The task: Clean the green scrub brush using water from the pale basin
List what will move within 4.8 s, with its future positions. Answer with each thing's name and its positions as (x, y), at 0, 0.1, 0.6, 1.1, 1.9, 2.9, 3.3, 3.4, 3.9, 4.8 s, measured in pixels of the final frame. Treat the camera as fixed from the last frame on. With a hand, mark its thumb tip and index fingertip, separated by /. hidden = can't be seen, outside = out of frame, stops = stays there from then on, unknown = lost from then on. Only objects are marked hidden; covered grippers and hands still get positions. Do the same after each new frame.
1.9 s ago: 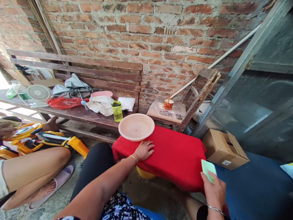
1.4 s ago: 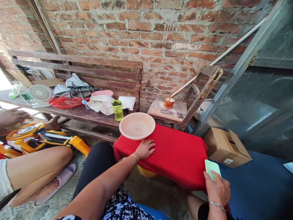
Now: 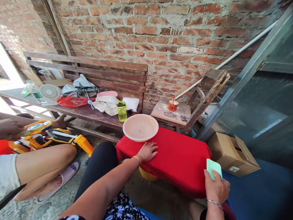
green scrub brush: (214, 170) (197, 161) (207, 165) (172, 155) (185, 155) (190, 156) (187, 155) (201, 161) (172, 154) (190, 156)
right hand: (205, 167)/(209, 168) (192, 164)/(195, 162) (199, 164)/(204, 164) (172, 161)/(172, 156) (182, 160)/(184, 157) (186, 159)/(188, 157) (183, 159)/(185, 157) (194, 160)/(197, 160) (171, 159)/(171, 155) (185, 157)/(186, 156)

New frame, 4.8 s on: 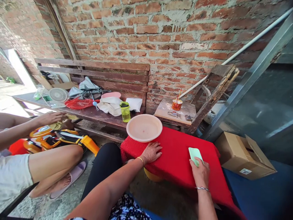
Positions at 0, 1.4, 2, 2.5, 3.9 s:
green scrub brush: (196, 157) (191, 157) (191, 157) (186, 157) (176, 157)
right hand: (190, 159)/(192, 157) (186, 159)/(188, 158) (187, 158)/(189, 158) (182, 160)/(184, 159) (174, 161)/(176, 159)

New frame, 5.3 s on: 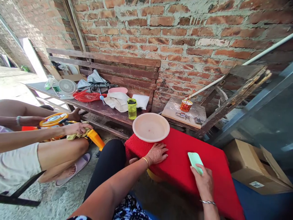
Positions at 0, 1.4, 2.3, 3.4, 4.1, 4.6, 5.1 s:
green scrub brush: (196, 163) (201, 163) (201, 163) (201, 164) (201, 163) (202, 164) (205, 165)
right hand: (193, 164)/(195, 165) (196, 165)/(200, 165) (196, 166)/(200, 166) (197, 166)/(200, 165) (197, 165)/(200, 166) (197, 166)/(201, 166) (201, 166)/(204, 168)

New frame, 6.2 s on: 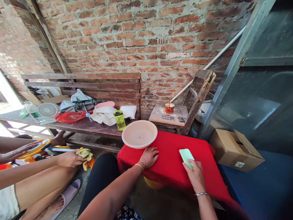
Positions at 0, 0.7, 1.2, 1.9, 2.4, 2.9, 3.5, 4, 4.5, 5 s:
green scrub brush: (187, 159) (183, 155) (205, 153) (173, 158) (197, 155) (204, 156) (199, 163) (183, 168) (187, 168) (217, 174)
right hand: (186, 162)/(188, 162) (180, 158)/(182, 157) (201, 156)/(205, 156) (173, 163)/(174, 160) (193, 158)/(196, 157) (200, 159)/(203, 159) (196, 167)/(199, 166) (184, 173)/(185, 171) (187, 175)/(188, 173) (212, 176)/(215, 177)

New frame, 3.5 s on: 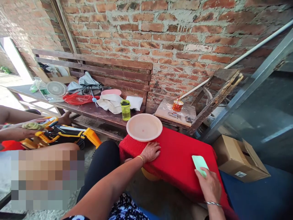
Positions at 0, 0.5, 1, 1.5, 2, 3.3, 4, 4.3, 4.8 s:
green scrub brush: (201, 166) (184, 169) (189, 170) (218, 181) (168, 155) (198, 159) (184, 161) (180, 160) (171, 161)
right hand: (197, 170)/(199, 170) (184, 173)/(185, 172) (188, 177)/(188, 174) (213, 182)/(215, 183) (167, 160)/(168, 158) (193, 161)/(195, 162) (182, 163)/(184, 163) (178, 165)/(180, 164) (171, 166)/(171, 164)

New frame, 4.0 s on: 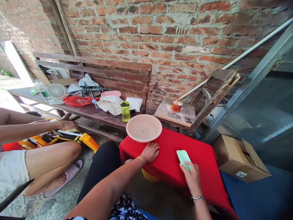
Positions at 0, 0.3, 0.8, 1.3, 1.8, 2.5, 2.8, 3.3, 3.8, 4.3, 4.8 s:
green scrub brush: (185, 161) (180, 160) (171, 162) (192, 163) (189, 163) (193, 163) (179, 162) (182, 161) stops
right hand: (182, 163)/(184, 163) (178, 165)/(180, 164) (171, 166)/(172, 165) (189, 166)/(190, 166) (185, 165)/(187, 166) (189, 164)/(192, 166) (178, 165)/(180, 165) stops

